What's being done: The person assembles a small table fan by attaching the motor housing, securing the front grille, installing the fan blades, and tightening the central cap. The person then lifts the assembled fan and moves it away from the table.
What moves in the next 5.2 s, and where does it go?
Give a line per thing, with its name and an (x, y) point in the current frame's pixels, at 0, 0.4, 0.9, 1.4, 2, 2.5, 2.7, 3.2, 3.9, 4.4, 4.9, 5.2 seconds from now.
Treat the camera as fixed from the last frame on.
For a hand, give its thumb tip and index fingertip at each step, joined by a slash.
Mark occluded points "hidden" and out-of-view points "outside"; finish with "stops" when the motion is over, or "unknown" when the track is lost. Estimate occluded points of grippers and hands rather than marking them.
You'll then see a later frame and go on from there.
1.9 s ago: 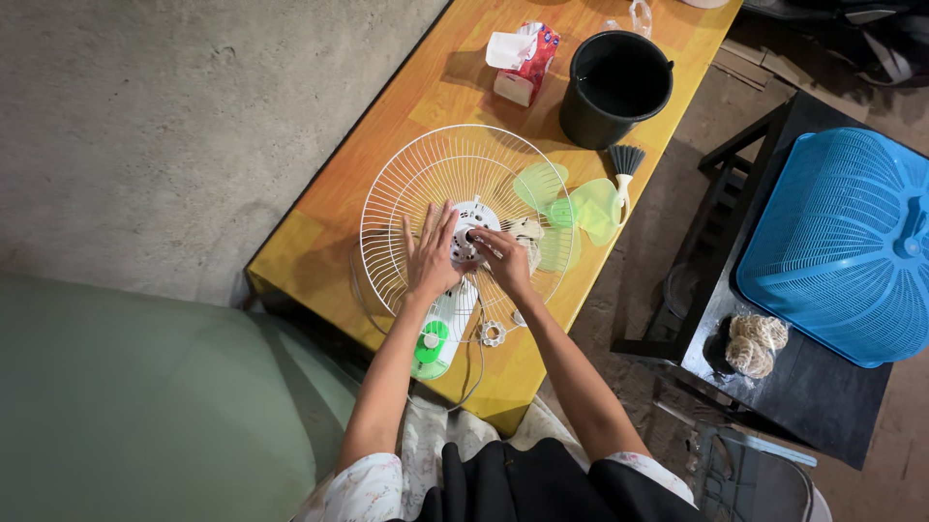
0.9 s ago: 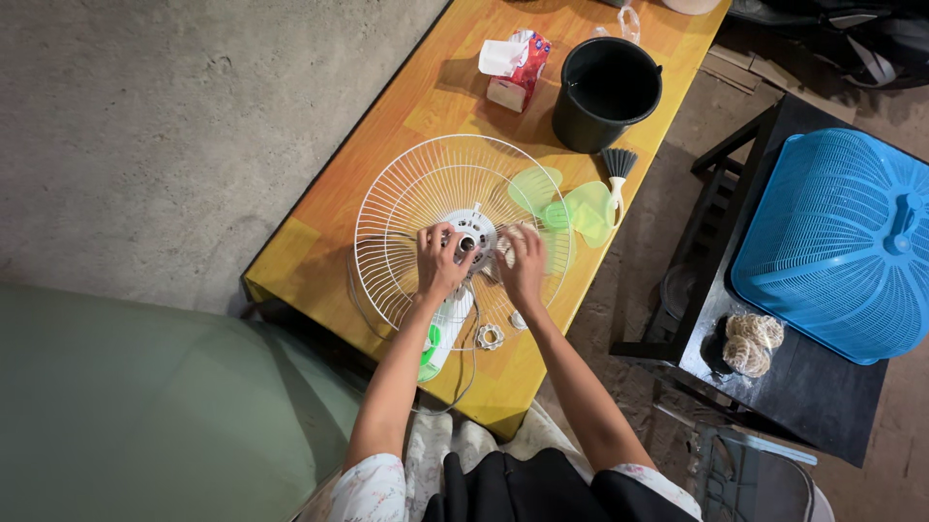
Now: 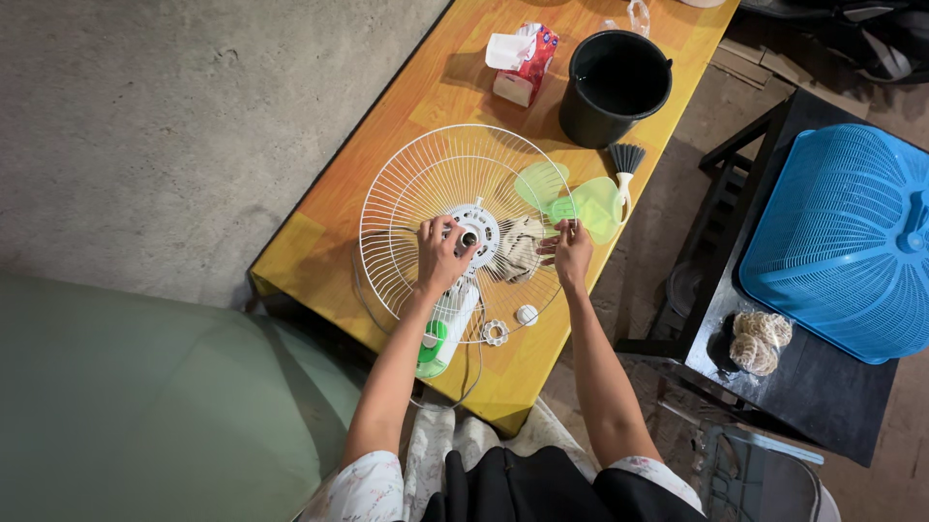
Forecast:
left hand: (480, 246)/(461, 234) (480, 245)/(462, 232) (478, 243)/(459, 232) (463, 252)/(462, 226) (457, 264)/(457, 220) (462, 266)/(450, 209) (472, 258)/(461, 208) (474, 245)/(473, 226) (473, 249)/(460, 233) (468, 250)/(460, 232) (452, 250)/(458, 230) (456, 245)/(449, 212)
right hand: (565, 221)/(557, 229) (563, 226)/(557, 233) (549, 221)/(575, 207) (495, 248)/(472, 229) (481, 250)/(480, 228) (476, 243)/(480, 234) (477, 245)/(480, 235) (498, 244)/(500, 228) (556, 225)/(557, 192) (550, 213)/(549, 180) (460, 259)/(463, 235) (473, 245)/(475, 237)

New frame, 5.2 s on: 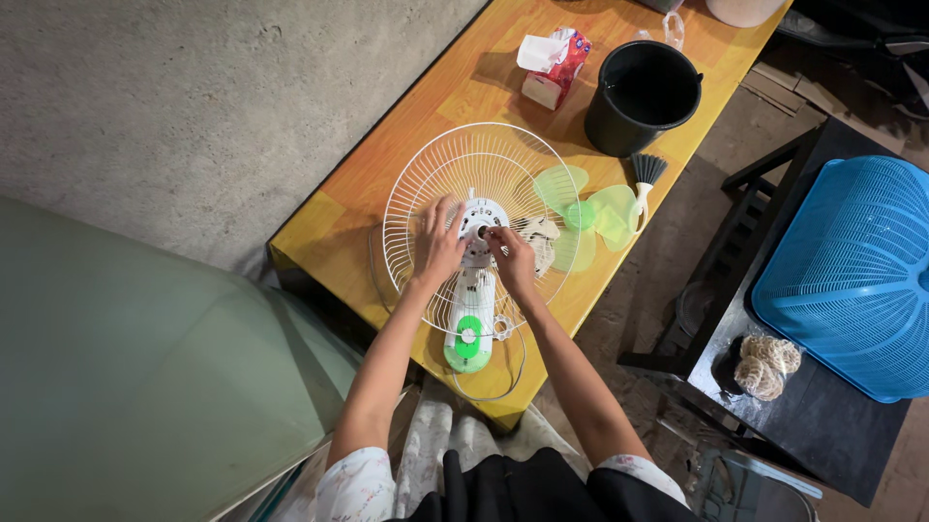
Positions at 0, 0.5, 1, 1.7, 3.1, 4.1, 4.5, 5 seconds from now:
left hand: (471, 238)/(467, 205) (469, 211)/(459, 172) (430, 168)/(429, 137) (414, 169)/(415, 142) (453, 253)/(473, 204) (489, 252)/(491, 236) (489, 253)/(490, 235) (472, 230)/(475, 203)
right hand: (488, 239)/(490, 231) (491, 241)/(492, 231) (490, 239)/(491, 230) (487, 241)/(486, 231) (480, 239)/(479, 227) (517, 247)/(519, 234) (508, 255)/(513, 236) (491, 250)/(492, 243)

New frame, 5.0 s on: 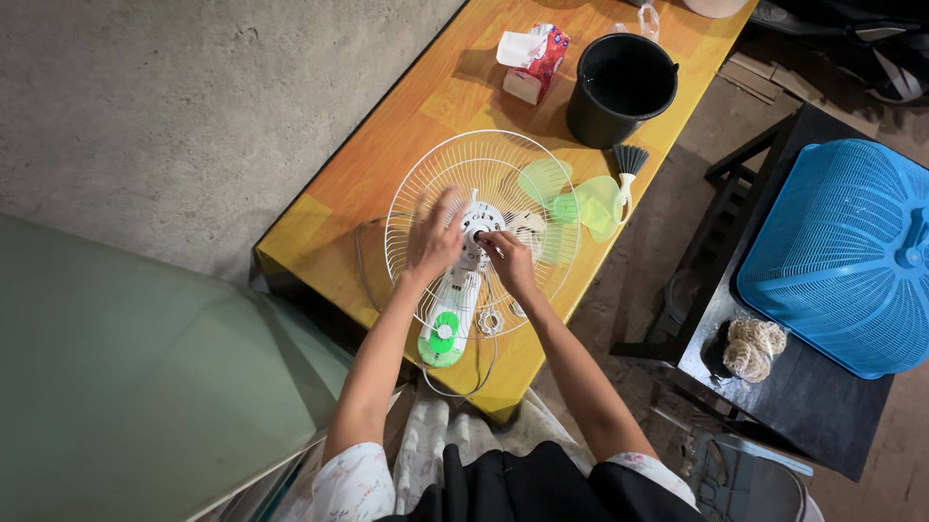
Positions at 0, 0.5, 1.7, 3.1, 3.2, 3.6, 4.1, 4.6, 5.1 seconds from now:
left hand: (462, 224)/(464, 197) (411, 192)/(413, 171) (454, 181)/(464, 140) (430, 163)/(439, 115) (432, 169)/(406, 132) (410, 175)/(409, 151) (439, 144)/(452, 121) (413, 165)/(422, 139) (406, 167)/(413, 140)
right hand: (482, 243)/(482, 236) (479, 244)/(478, 235) (480, 234)/(487, 230) (478, 229)/(488, 228) (481, 227)/(491, 226) (485, 225)/(490, 220) (495, 229)/(494, 222) (485, 237)/(487, 231) (483, 239)/(484, 233)

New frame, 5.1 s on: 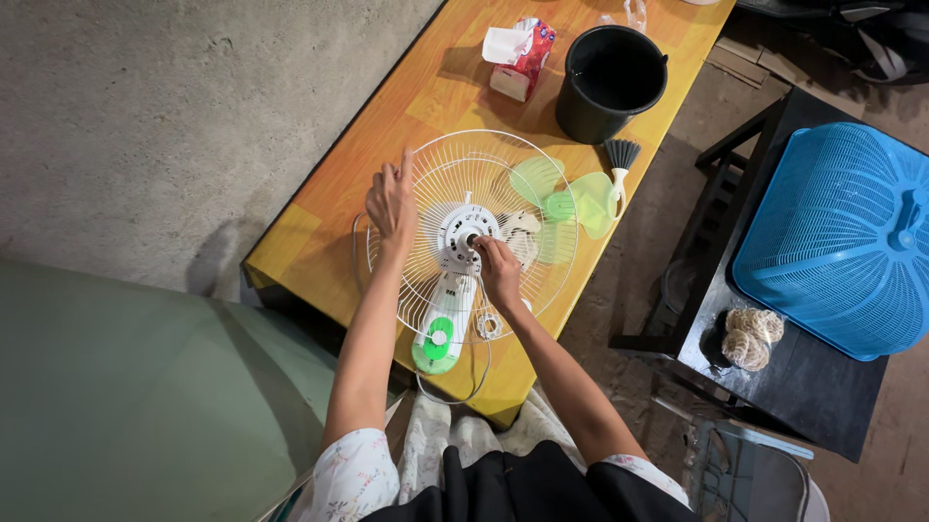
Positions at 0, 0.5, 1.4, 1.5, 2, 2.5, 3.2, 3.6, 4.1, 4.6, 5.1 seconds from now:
left hand: (397, 176)/(403, 148) (401, 175)/(407, 149) (402, 170)/(409, 144) (403, 170)/(410, 142) (397, 180)/(401, 153) (394, 183)/(395, 153) (458, 258)/(467, 227) (466, 251)/(463, 235) (466, 253)/(464, 232) (470, 245)/(466, 226) (477, 247)/(471, 227)
right hand: (478, 246)/(478, 240) (478, 246)/(478, 240) (476, 245)/(477, 240) (475, 245)/(477, 239) (476, 243)/(478, 239) (474, 244)/(477, 237) (472, 246)/(472, 236) (481, 263)/(484, 251) (485, 271)/(490, 253) (527, 311)/(528, 306) (486, 316)/(494, 306)

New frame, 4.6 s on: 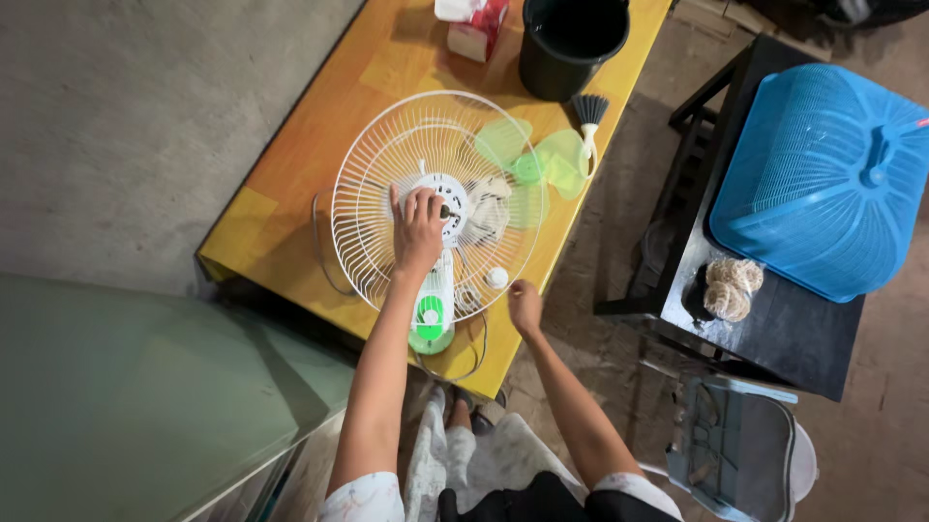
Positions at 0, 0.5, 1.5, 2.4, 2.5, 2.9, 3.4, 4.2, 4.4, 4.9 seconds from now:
white plastic locking ring: (467, 299) (475, 299) (443, 230) (446, 227) (447, 228) (449, 225) (445, 224) (447, 225) (445, 223) (437, 223)
left hand: (445, 219)/(439, 200) (452, 221)/(444, 201) (442, 239)/(444, 210) (416, 228)/(433, 197) (414, 222)/(424, 190) (428, 257)/(419, 186) (415, 251)/(421, 182) (410, 243)/(424, 180) stops
right hand: (510, 284)/(511, 279) (469, 293)/(476, 283) (448, 248)/(458, 232) (443, 242)/(448, 208) (443, 242)/(448, 210) (442, 239)/(451, 205) (439, 240)/(452, 205) (442, 239)/(471, 237) (444, 241)/(464, 209) (436, 240)/(457, 212)

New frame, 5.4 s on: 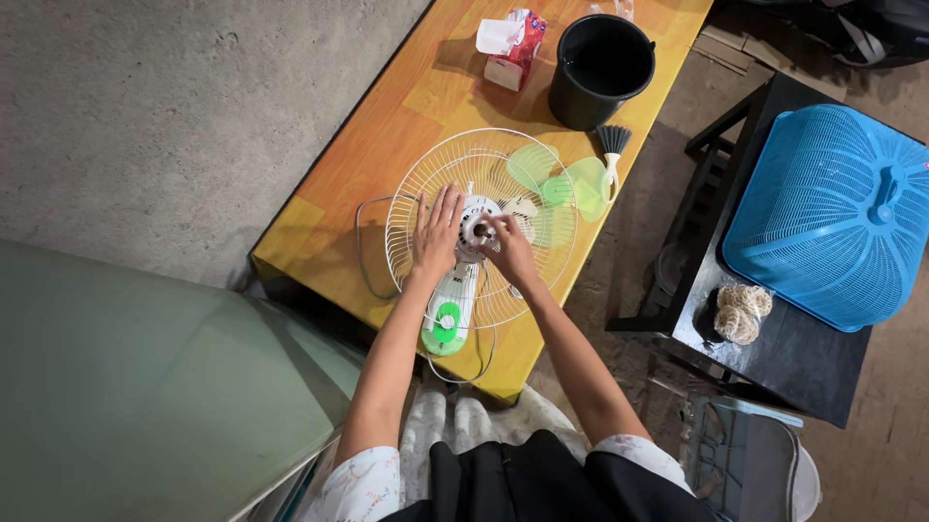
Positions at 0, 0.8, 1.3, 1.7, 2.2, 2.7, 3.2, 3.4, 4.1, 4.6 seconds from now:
left hand: (442, 245)/(460, 191) (446, 245)/(461, 191) (445, 245)/(462, 193) (446, 253)/(462, 195) (446, 249)/(462, 194) (443, 248)/(462, 192) (443, 247)/(462, 193) (446, 250)/(462, 193) (460, 258)/(467, 191) (455, 256)/(471, 191)
right hand: (473, 242)/(490, 221) (477, 252)/(493, 227) (473, 247)/(495, 256) (475, 247)/(486, 219) (472, 249)/(483, 212) (469, 243)/(494, 215) (468, 242)/(488, 221) stops

